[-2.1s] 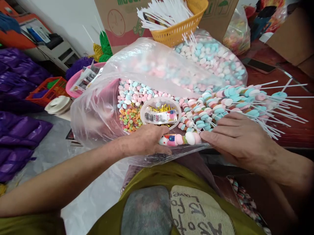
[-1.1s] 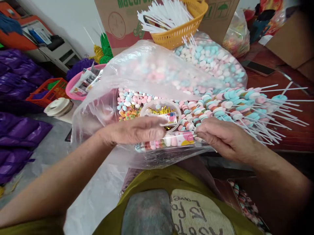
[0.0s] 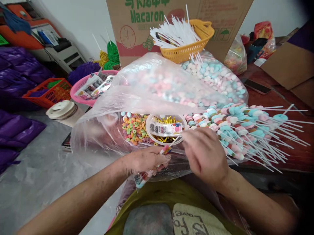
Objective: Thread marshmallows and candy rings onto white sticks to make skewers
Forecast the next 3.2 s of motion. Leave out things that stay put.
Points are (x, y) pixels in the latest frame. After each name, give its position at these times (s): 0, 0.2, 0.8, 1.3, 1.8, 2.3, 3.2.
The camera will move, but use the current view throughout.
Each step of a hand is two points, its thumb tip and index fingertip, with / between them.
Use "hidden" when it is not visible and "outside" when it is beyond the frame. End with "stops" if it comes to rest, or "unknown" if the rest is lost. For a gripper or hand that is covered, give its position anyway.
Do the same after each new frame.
marshmallow candy skewer: (151, 168) (144, 175) (141, 147) (147, 155) (165, 155) (169, 163) (162, 174)
clear printed candy sleeve: (150, 170) (143, 177) (141, 147) (147, 155) (165, 155) (169, 163) (162, 174)
gold twist tie: hidden hidden hidden (165, 122) (191, 129) (175, 141) (171, 147)
left hand: (175, 160)/(165, 170) (174, 172)/(162, 179) (148, 138)/(150, 142) (156, 134)/(156, 138) (174, 135)/(172, 139) (177, 141)/(173, 154) (178, 147)/(175, 151)
right hand: (180, 146)/(173, 143) (173, 166)/(165, 161) (154, 120)/(160, 123) (167, 121)/(166, 126) (192, 139)/(183, 136) (181, 143)/(187, 118) (172, 146)/(184, 154)

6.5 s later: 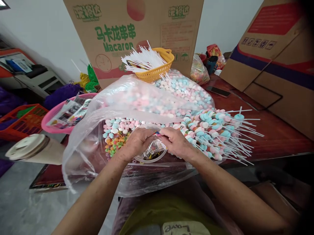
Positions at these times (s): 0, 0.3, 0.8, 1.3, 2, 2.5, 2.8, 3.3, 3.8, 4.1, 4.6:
clear printed candy sleeve: (154, 144) (153, 142) (162, 157) (162, 165) (153, 164) (160, 176) (162, 179) (150, 194) (153, 180) (152, 181) (157, 167)
marshmallow candy skewer: hidden hidden hidden (188, 149) (192, 160) (185, 170) (181, 170) (176, 173) (173, 175) (170, 179) (170, 168)
right hand: (160, 138)/(159, 140) (158, 135)/(157, 133) (171, 156)/(167, 153) (189, 146)/(192, 153) (229, 165)/(212, 163) (214, 165)/(210, 168) (213, 163)/(208, 169) (200, 168)/(194, 173) (204, 167)/(198, 169) (203, 178)/(195, 179) (204, 168)/(199, 173)

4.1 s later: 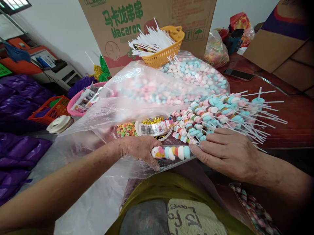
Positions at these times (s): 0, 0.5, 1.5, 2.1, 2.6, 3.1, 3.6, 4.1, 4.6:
clear printed candy sleeve: (155, 153) (160, 144) (160, 158) (153, 167) (141, 175) (152, 167) (127, 151) (136, 147) (151, 152)
marshmallow candy skewer: (171, 153) (172, 145) (167, 155) (153, 166) (141, 175) (152, 167) (127, 151) (136, 147) (151, 152)
gold twist tie: hidden hidden hidden hidden hidden hidden hidden (148, 136) (156, 138)
left hand: (161, 172)/(160, 162) (166, 147)/(161, 137) (179, 172)/(178, 163) (171, 155)/(166, 164) (163, 182)/(163, 177) (146, 162)/(151, 158) (129, 139)/(134, 143) (140, 136)/(144, 136) (158, 140)/(162, 141)
right hand: (201, 152)/(194, 152) (204, 145)/(200, 151) (175, 143)/(165, 128) (177, 135)/(175, 133) (162, 168)/(154, 162) (153, 157)/(157, 169) (148, 121)/(151, 124) (151, 139)/(147, 127) (159, 139)/(149, 126)

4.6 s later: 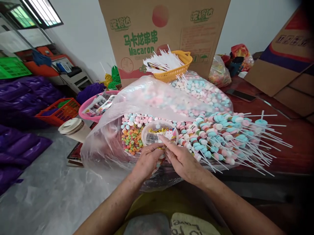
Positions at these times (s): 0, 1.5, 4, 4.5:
clear printed candy sleeve: (158, 162) (130, 166) hidden hidden
marshmallow candy skewer: (158, 162) (130, 166) hidden hidden
gold twist tie: (163, 148) (128, 167) hidden hidden
clear printed candy sleeve: (160, 136) (160, 136) (164, 129) (173, 143)
left hand: (166, 151)/(169, 152) (108, 148)/(127, 147) (161, 130)/(166, 129) (169, 145)/(170, 144)
right hand: (167, 150)/(157, 137) (137, 166)/(143, 175) (177, 114)/(170, 105) (182, 139)/(181, 146)

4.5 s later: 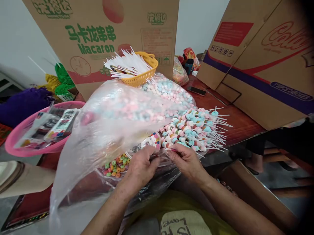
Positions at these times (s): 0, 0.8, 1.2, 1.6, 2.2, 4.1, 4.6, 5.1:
clear printed candy sleeve: (161, 155) (177, 161) (177, 157) (164, 151) (170, 153) (166, 164) (168, 165) (171, 167)
marshmallow candy skewer: hidden hidden hidden hidden (182, 136) (185, 160) (182, 164) (180, 163)
left hand: (158, 159)/(158, 156) (171, 161)/(172, 165) (170, 160)/(170, 165) (158, 155)/(158, 161) (163, 159)/(165, 163) (172, 170)/(163, 162) (179, 175)/(166, 162) (179, 181)/(176, 158)
right hand: (169, 151)/(169, 156) (179, 156)/(179, 161) (181, 144)/(190, 157) (185, 133)/(182, 133) (186, 133)/(188, 142) unknown

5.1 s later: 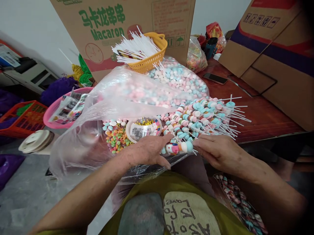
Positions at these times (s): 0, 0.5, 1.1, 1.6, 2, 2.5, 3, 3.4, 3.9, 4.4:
clear printed candy sleeve: (163, 151) (161, 160) (165, 153) (165, 156) (158, 154) (160, 144) (159, 147) (156, 138) (160, 147) (153, 158)
marshmallow candy skewer: (174, 149) (178, 152) (171, 151) (168, 155) (161, 152) (162, 144) (162, 147) (160, 139) (160, 147) (153, 158)
left hand: (170, 164)/(172, 145) (163, 189)/(155, 178) (175, 166)/(171, 154) (174, 168)/(173, 156) (155, 165)/(160, 158) (157, 150)/(158, 142) (168, 162)/(168, 144) (145, 135)/(144, 135) (168, 161)/(163, 148) (157, 156)/(156, 161)
right hand: (198, 148)/(196, 153) (206, 146)/(197, 146) (189, 148)/(188, 152) (181, 151)/(183, 155) (195, 143)/(195, 150) (194, 146)/(195, 152) (185, 144)/(187, 150) (193, 143)/(204, 151) (184, 145)/(187, 151) (173, 145)/(176, 149)

